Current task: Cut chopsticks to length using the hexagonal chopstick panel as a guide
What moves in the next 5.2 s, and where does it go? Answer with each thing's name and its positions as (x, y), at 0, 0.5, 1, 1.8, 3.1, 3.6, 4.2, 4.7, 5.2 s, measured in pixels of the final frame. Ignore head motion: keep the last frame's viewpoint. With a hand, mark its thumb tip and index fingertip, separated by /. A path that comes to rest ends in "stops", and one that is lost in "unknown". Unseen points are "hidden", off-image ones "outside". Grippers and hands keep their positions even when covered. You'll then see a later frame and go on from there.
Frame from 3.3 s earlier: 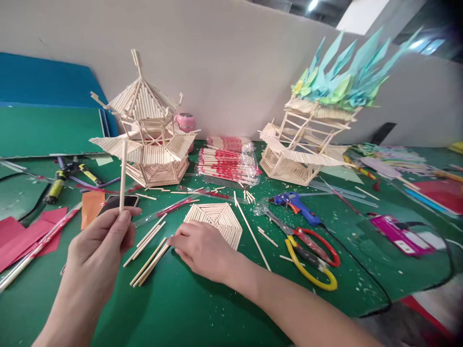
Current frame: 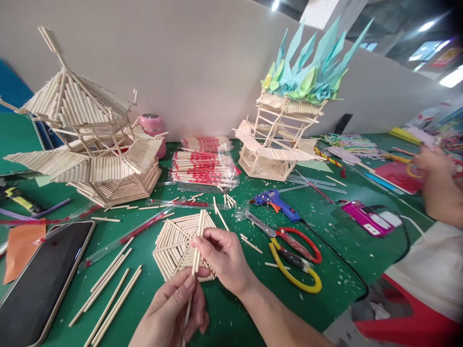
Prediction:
wooden chopstick: (193, 276) (191, 278) (191, 279) (197, 321) (171, 283) (173, 281) (164, 267) (165, 259) (176, 268)
short chopstick piece: (200, 242) (198, 242) (198, 242) (140, 258) (139, 286) stops
scissors with red and yellow handles: (281, 244) (281, 244) (281, 244) (281, 244) (282, 245) (309, 246) (282, 280) (240, 292) (232, 296)
left hand: (198, 270)/(207, 279) (194, 267)/(205, 286) (192, 267)/(202, 291) (188, 328)/outside (173, 264)/(180, 290) (174, 261)/(183, 285) (167, 258)/(176, 276) (167, 263)/(176, 277) (179, 273)/(188, 285)
right hand: (195, 237)/(200, 256) (193, 239)/(203, 258) (193, 239)/(204, 258) (148, 280)/(145, 266) (292, 242)/(295, 249) (324, 241)/(316, 231) (295, 284)/(267, 263) outside/(238, 261) outside/(223, 269)

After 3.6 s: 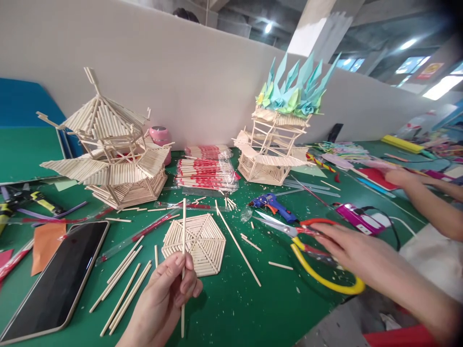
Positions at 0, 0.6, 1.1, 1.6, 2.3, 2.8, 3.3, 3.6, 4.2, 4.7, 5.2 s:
wooden chopstick: (184, 265) (176, 254) (176, 249) (185, 256) (198, 267) (206, 276) (207, 285) (210, 274) (211, 281) (206, 281) (205, 273)
scissors with red and yellow handles: (304, 243) (276, 267) (240, 282) (232, 283) (236, 293) (241, 304) (246, 314) (247, 310) (250, 320) (246, 317) (244, 307)
left hand: (184, 250)/(192, 268) (178, 246)/(186, 262) (178, 251)/(185, 264) (189, 259)/(196, 272) (199, 274)/(209, 286) (204, 282)/(214, 298) (206, 285)/(212, 314) (212, 276)/(211, 300) (212, 282)/(214, 303) (207, 281)/(210, 298) (206, 275)/(204, 303)
right hand: (316, 237)/(310, 229) (286, 268)/(264, 254) (252, 335)/(238, 255) (241, 339)/(225, 260) (243, 335)/(230, 271) unknown

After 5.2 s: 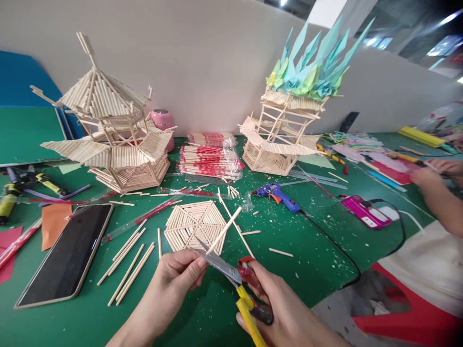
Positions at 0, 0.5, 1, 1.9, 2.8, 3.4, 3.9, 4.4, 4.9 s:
wooden chopstick: (206, 255) (203, 251) (208, 256) (213, 265) (185, 239) (189, 241) (202, 250) (192, 242) (184, 233)
scissors with red and yellow handles: (245, 288) (240, 286) (245, 290) (256, 284) (281, 238) (281, 232) stops
left hand: (207, 257)/(205, 283) (203, 258)/(204, 277) (207, 258)/(200, 288) (212, 271)/(218, 277) (188, 236)/(192, 248) (192, 240)/(195, 253) (204, 260)/(211, 265) (187, 247)/(194, 249) (182, 243)/(187, 239)
right hand: (242, 312)/(239, 285) (237, 315)/(233, 277) (245, 315)/(240, 282) (261, 311)/(250, 263) (283, 244)/(285, 225) (251, 229)/(249, 236) (218, 252)/(210, 252) (205, 241)/(204, 247) (191, 234)/(190, 240)

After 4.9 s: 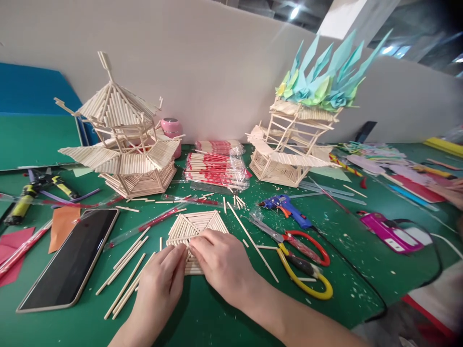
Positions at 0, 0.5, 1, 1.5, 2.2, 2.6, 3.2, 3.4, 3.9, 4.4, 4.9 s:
wooden chopstick: (185, 245) (182, 249) (181, 242) (144, 223) (192, 274) (194, 276) (195, 273) (197, 275) (203, 271) (211, 253) (216, 238)
short chopstick piece: hidden (214, 223) (229, 209) (225, 242) (201, 265) (201, 269) (198, 270) (200, 270) (206, 265) (215, 247) (221, 235)
left hand: (182, 256)/(188, 251) (181, 259)/(187, 248) (179, 257)/(191, 240) (146, 233)/(144, 224) (202, 239)/(206, 240) (201, 245)/(209, 257) (207, 246)/(209, 271) (210, 248)/(211, 272) (210, 253)/(218, 268) (216, 258)/(222, 271) (205, 248)/(209, 251)
right hand: (193, 247)/(192, 253) (219, 224)/(208, 229) (232, 211)/(220, 206) (217, 222)/(214, 228) (200, 237)/(202, 240) (197, 245)/(199, 247) (199, 244)/(194, 247) (198, 246)/(195, 247) (205, 238)/(207, 243) (217, 222)/(219, 230) (228, 227)/(223, 236)

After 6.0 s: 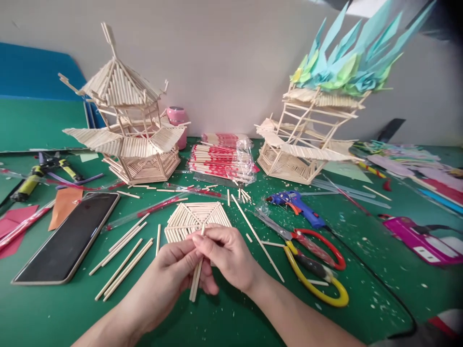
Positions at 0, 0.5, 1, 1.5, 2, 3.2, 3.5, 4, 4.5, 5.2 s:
wooden chopstick: (197, 265) (197, 261) (194, 254) (193, 252) (191, 247) (206, 234) (205, 238) (215, 238) (219, 244) (218, 251)
short chopstick piece: (198, 272) (198, 267) (195, 261) (192, 259) (193, 252) (206, 243) (206, 245) hidden hidden hidden
scissors with red and yellow handles: (297, 249) (297, 249) (297, 249) (297, 249) (300, 246) (330, 238) (286, 270) (272, 273) (269, 275) (273, 290)
left hand: (211, 246)/(214, 266) (208, 246)/(212, 253) (208, 240)/(211, 261) (207, 237)/(209, 256) (202, 234)/(207, 240) (215, 221)/(218, 225) (215, 228)/(221, 234) (222, 241)/(227, 258) (227, 244)/(231, 261) (224, 258)/(232, 276)
right hand: (194, 235)/(207, 267) (195, 231)/(207, 259) (195, 231)/(199, 244) (195, 228)/(194, 244) (325, 249)/(317, 238) (355, 251)/(314, 239) (286, 299)/(274, 245) (278, 315)/(266, 245) (273, 317)/(262, 245) (291, 319)/(271, 285)

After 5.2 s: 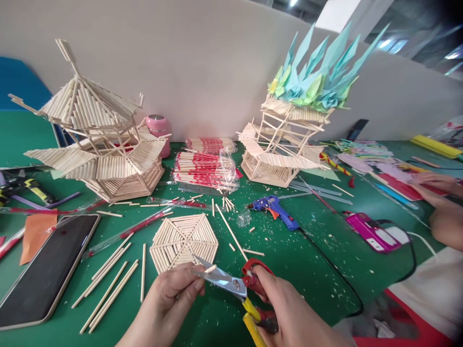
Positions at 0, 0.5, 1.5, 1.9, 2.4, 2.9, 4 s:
wooden chopstick: (200, 275) (200, 273) (190, 272) (195, 278) stops
scissors with red and yellow handles: (251, 298) (248, 299) (239, 302) (242, 304) stops
left hand: (205, 282)/(212, 297) (202, 279)/(206, 291) (191, 278)/(196, 287) (199, 280)/(204, 298) (201, 275)/(197, 299) (202, 276)/(203, 293) (201, 278)/(199, 297)
right hand: (264, 324)/(249, 295) (254, 322)/(242, 289) (239, 327)/(232, 292) (244, 329)/(234, 292) (244, 326)/(235, 287) (245, 332)/(237, 295) (245, 334)/(237, 297)

